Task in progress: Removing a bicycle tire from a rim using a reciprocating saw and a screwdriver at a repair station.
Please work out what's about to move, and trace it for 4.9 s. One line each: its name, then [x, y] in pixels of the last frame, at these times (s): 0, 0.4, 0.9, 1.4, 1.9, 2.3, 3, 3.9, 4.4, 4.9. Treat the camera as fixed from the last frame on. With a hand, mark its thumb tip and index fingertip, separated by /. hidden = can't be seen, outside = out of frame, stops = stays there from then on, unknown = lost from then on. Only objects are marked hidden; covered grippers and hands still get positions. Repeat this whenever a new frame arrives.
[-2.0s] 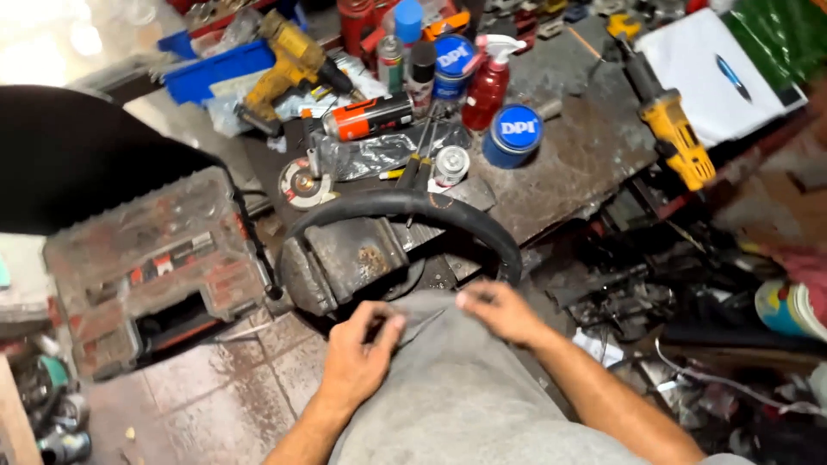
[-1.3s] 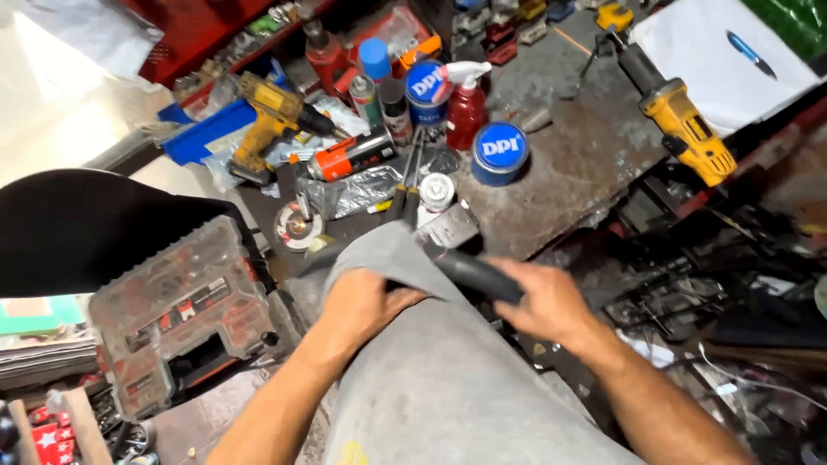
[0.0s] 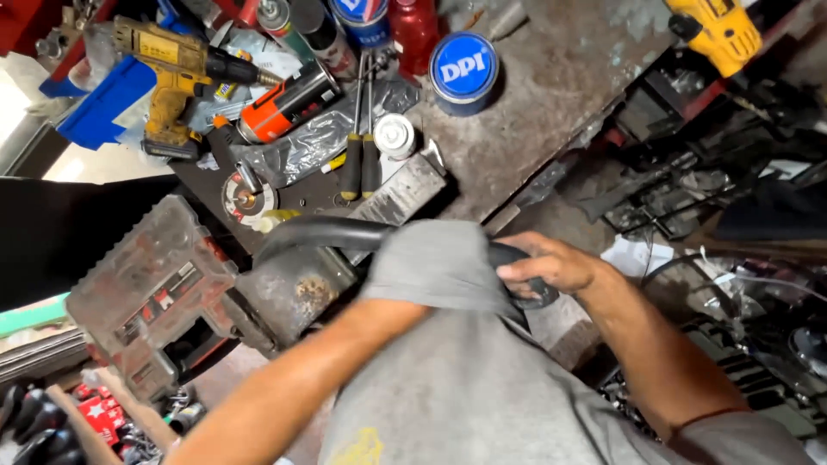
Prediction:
black rubber inner tube: [368, 235] [370, 248] [361, 239] [357, 231] [420, 203] [387, 184] [382, 207] stops
small metal glue can: [393, 138] [393, 138] [393, 138] [393, 138] [393, 138] [393, 138] [399, 137] [485, 394] [495, 265] [521, 190]
metal glue can cap with brush: [393, 133] [393, 133] [393, 133] [393, 133] [393, 133] [393, 133] [394, 134] [426, 206] [457, 277] [484, 202]
left hand: [522, 301]/[516, 276] [513, 286]/[503, 270] [474, 280]/[466, 271] [447, 294]/[444, 292] [448, 332]/[447, 334] [467, 275]/[481, 284] [437, 280]/[429, 271] [465, 384]/[458, 347] [474, 307]/[466, 243] [498, 224]/[461, 192]
right hand: [503, 275]/[482, 266] [500, 296]/[484, 277] [514, 274]/[495, 239] [536, 271]/[502, 260] [513, 237]/[495, 198] [487, 236]/[462, 181] [430, 133]/[368, 119] [493, 395]/[439, 355] [487, 308]/[459, 215] [513, 241]/[476, 159]

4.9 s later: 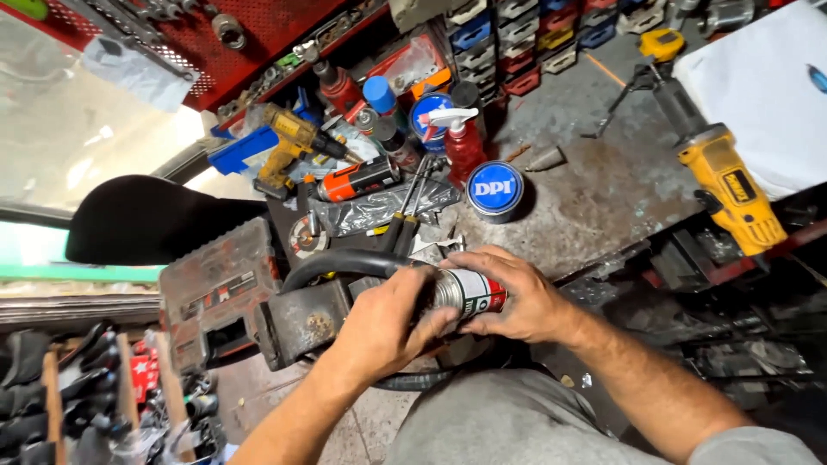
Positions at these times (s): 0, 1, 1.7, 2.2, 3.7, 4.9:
black rubber inner tube: [375, 264] [375, 264] [375, 264] [375, 264] [419, 256] [405, 260]
small metal glue can: [473, 293] [458, 272] [457, 264] [488, 252] [478, 242] [478, 242]
metal glue can cap with brush: [442, 293] [422, 281] [393, 284] [369, 295] [390, 272] [383, 287]
left hand: [450, 313]/[434, 281] [435, 306]/[420, 263] [406, 299]/[387, 264] [382, 308]/[360, 284] [396, 290]/[391, 258] [381, 293]/[388, 288]
right hand: [462, 332]/[451, 260] [474, 294]/[453, 244] [452, 299]/[451, 234] [486, 277]/[493, 231] [446, 301]/[450, 271] [450, 306]/[455, 278]

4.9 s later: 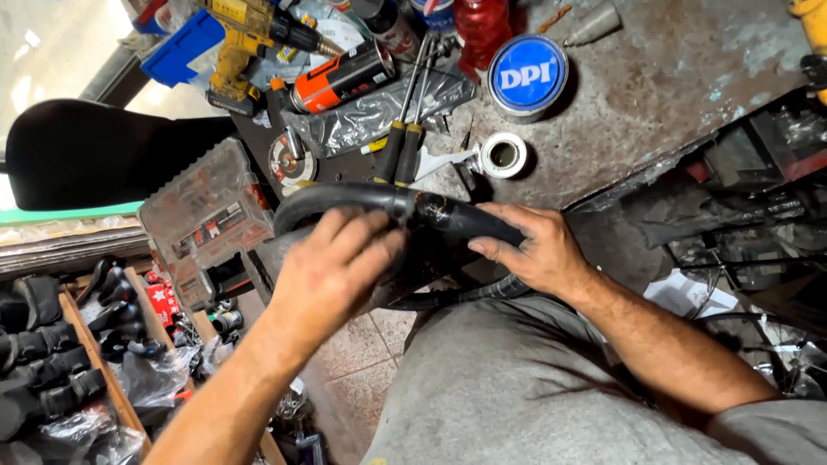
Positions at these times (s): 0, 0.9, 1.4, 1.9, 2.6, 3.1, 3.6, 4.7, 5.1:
black rubber inner tube: [420, 208] [429, 205] [419, 200] [410, 198] [437, 191] [457, 192] [490, 190] [421, 183] [407, 186]
metal glue can cap with brush: [394, 245] [426, 246] [422, 244] [421, 240] [381, 221] [409, 217] [420, 209] [394, 203] [387, 222]
left hand: [391, 249]/[399, 240] [421, 254]/[431, 243] [416, 265]/[427, 242] [420, 261]/[425, 232] [393, 238]/[374, 206] [422, 232]/[403, 202] [431, 234]/[413, 189] [406, 222]/[385, 186] [402, 242]/[378, 205]
right hand: [474, 243]/[478, 208] [495, 221]/[489, 219] [490, 221]/[486, 214] [491, 227]/[486, 210] [484, 241]/[486, 207] stops

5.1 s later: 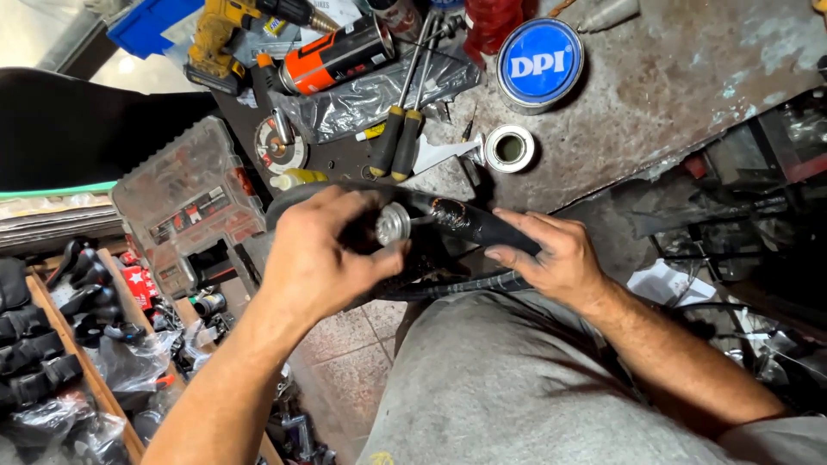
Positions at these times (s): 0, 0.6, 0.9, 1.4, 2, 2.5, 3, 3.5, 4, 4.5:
black rubber inner tube: [439, 211] [434, 209] [435, 202] [433, 204] [441, 206] [444, 208] [430, 202] [441, 209] [466, 225] [442, 205]
metal glue can cap with brush: [393, 225] [393, 235] [385, 238] [406, 241] [432, 240] [411, 234] [434, 249] [405, 237] [436, 238] [318, 258]
left hand: [408, 247]/[384, 206] [410, 257]/[385, 220] [387, 257]/[381, 217] [418, 254]/[417, 235] [435, 264]/[444, 237] [412, 259]/[418, 237] [439, 265]/[443, 251] [414, 254]/[415, 226] [441, 265]/[448, 233] [336, 273]/[304, 240]
right hand: [490, 248]/[493, 211] [495, 248]/[496, 216] [501, 232]/[494, 213] [503, 228]/[496, 216] [501, 236]/[495, 220] [504, 234]/[498, 216] [503, 229]/[497, 216] [494, 246]/[499, 213] [489, 251]/[498, 216] [490, 242]/[496, 199]

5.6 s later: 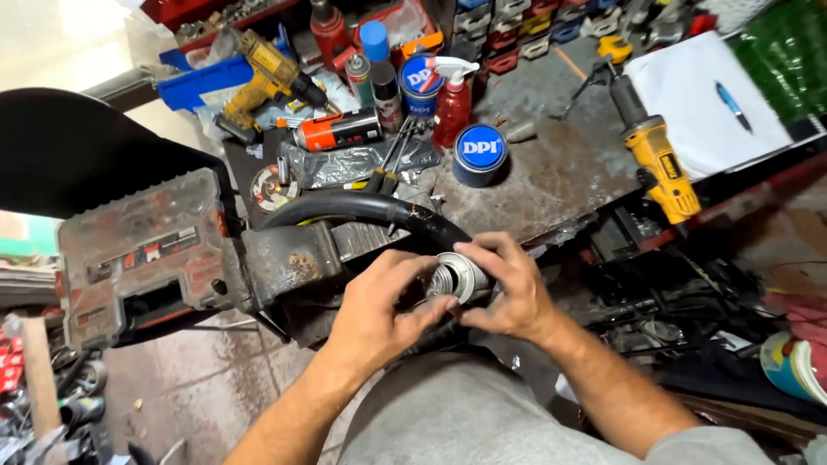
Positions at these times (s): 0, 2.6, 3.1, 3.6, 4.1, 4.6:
black rubber inner tube: [403, 214] [403, 214] [403, 214] [403, 214] [398, 195] [358, 223]
small metal glue can: [465, 276] [530, 74] stops
metal glue can cap with brush: [441, 280] [543, 68] [535, 56] stops
left hand: [450, 300]/[439, 260] [630, 178]/[613, 153] [456, 277]/[436, 251] [438, 333]/[417, 316] [392, 391]/[379, 366] [347, 418]/[340, 403]
right hand: [452, 317]/[460, 249] [559, 67]/[562, 34] unknown

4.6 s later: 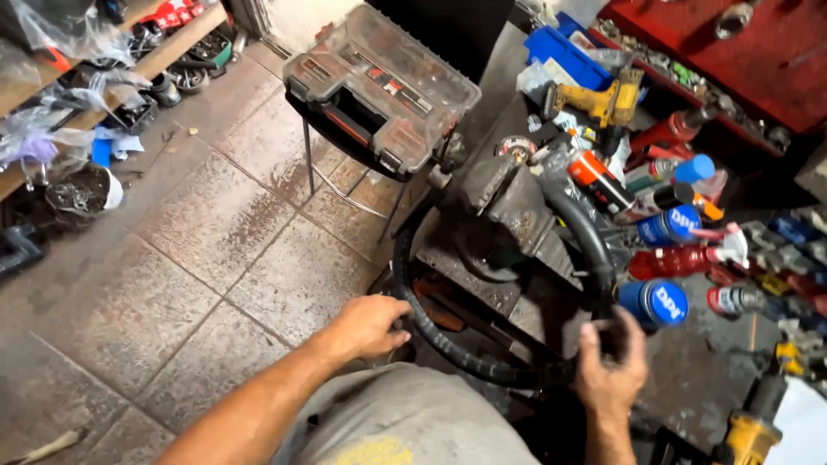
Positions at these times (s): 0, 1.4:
left hand: [406, 337]/[407, 322] [125, 144]/[132, 138]
right hand: [589, 328]/[619, 308] [145, 35]/[150, 29]

